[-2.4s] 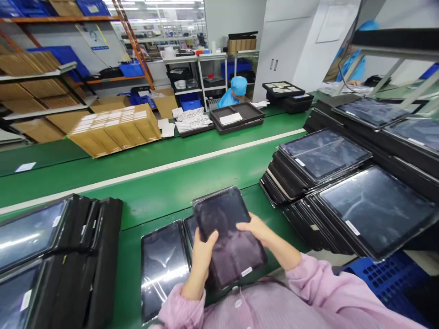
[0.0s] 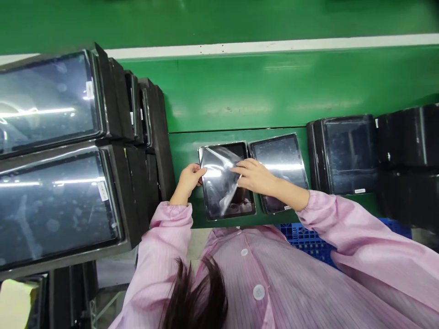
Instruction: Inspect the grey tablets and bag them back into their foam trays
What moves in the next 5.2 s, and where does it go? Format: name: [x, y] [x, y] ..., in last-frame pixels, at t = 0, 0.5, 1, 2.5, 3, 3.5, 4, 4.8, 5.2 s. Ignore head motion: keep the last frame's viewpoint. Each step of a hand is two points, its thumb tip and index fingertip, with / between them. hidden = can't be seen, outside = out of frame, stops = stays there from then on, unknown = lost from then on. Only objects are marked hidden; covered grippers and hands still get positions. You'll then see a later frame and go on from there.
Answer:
grey tablet: [227, 181] [223, 181] [222, 182] [222, 182] [229, 186] [210, 182] [230, 164] [230, 194] [238, 206]
grey tablet: [280, 170] [280, 170] [273, 169] hidden hidden [234, 188] [231, 182] [231, 203] [231, 210]
clear screen film with label: [221, 179] [223, 179] [222, 182] [222, 182] [229, 186] hidden hidden hidden hidden
left hand: [206, 169]/[201, 171] [204, 166]/[197, 167] [272, 207]/[274, 206] [246, 203]/[248, 199] [216, 200]/[205, 196] [212, 193]/[213, 195] [204, 212]/[192, 196] [199, 218]/[193, 198] [211, 173]/[209, 164]
right hand: [236, 182]/[240, 185] [254, 204]/[247, 198] [307, 143]/[301, 135] unknown

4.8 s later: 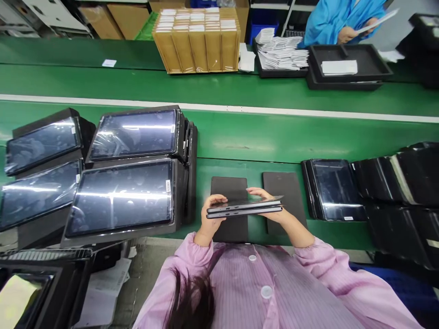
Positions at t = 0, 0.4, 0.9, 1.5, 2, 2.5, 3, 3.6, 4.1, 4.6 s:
grey tablet: [244, 205] [249, 219] [240, 220] [241, 221] [242, 221] [241, 221] [242, 217] [245, 203] [263, 194] [267, 192]
grey tablet: [244, 213] [242, 222] [235, 221] [234, 220] [235, 220] [236, 221] [237, 219] [238, 204] [251, 198] [251, 197]
left hand: [226, 212]/[219, 202] [231, 187]/[229, 182] [230, 183]/[230, 173] [233, 189]/[231, 174] [235, 194]/[232, 173] [232, 225]/[230, 203] [224, 173]/[236, 166] [224, 167]/[236, 162] [249, 163]/[246, 163] [253, 165]/[250, 166]
right hand: [250, 212]/[250, 200] [240, 215]/[243, 199] [233, 183]/[231, 172] [234, 188]/[232, 174] [235, 196]/[231, 172] [244, 216]/[241, 195] [238, 170]/[231, 162] [238, 164]/[232, 157] [258, 176]/[252, 180] [258, 199]/[254, 194]

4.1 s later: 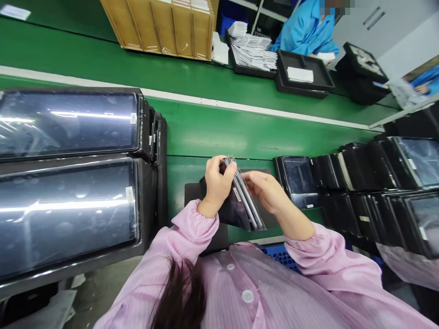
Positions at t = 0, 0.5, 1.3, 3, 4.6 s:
grey tablet: [246, 195] [247, 191] [249, 190] [352, 218] [319, 215]
grey tablet: [235, 201] [236, 200] [238, 197] [339, 232] [305, 225]
left hand: [231, 163]/[228, 163] [236, 165]/[232, 166] [241, 166]/[236, 165] [394, 201]/[322, 156] unknown
right hand: [244, 177]/[235, 182] [245, 203]/[238, 197] [241, 205]/[264, 205] [308, 241]/[318, 254] [321, 176]/[289, 179]

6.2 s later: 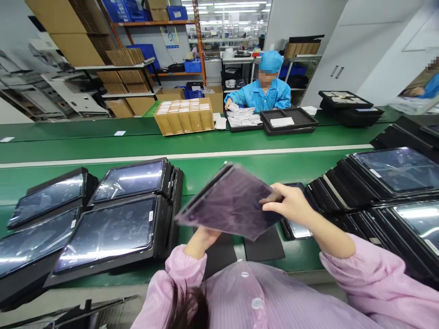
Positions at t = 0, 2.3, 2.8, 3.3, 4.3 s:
grey tablet: [226, 197] [274, 204] [268, 230] hidden hidden
grey tablet: [230, 204] hidden [211, 221] [232, 204] hidden
clear plastic backing film: hidden hidden [208, 216] [168, 249] [212, 257]
right hand: [257, 205]/[262, 200] [272, 211]/[267, 198] [240, 208]/[239, 201] [196, 312]/[205, 313] [271, 286]/[284, 283]

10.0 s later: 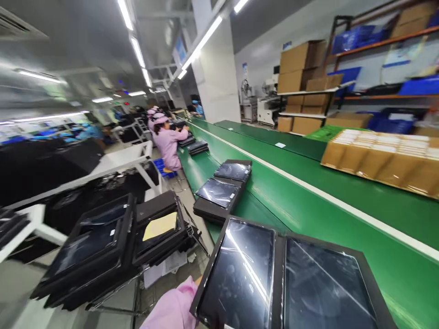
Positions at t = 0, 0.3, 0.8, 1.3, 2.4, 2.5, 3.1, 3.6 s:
black foam tray stack with tablets: hidden hidden hidden [293, 270] [273, 244] stops
clear screen film with label: hidden hidden hidden [266, 237] [247, 194] [253, 209] [244, 214] [254, 225]

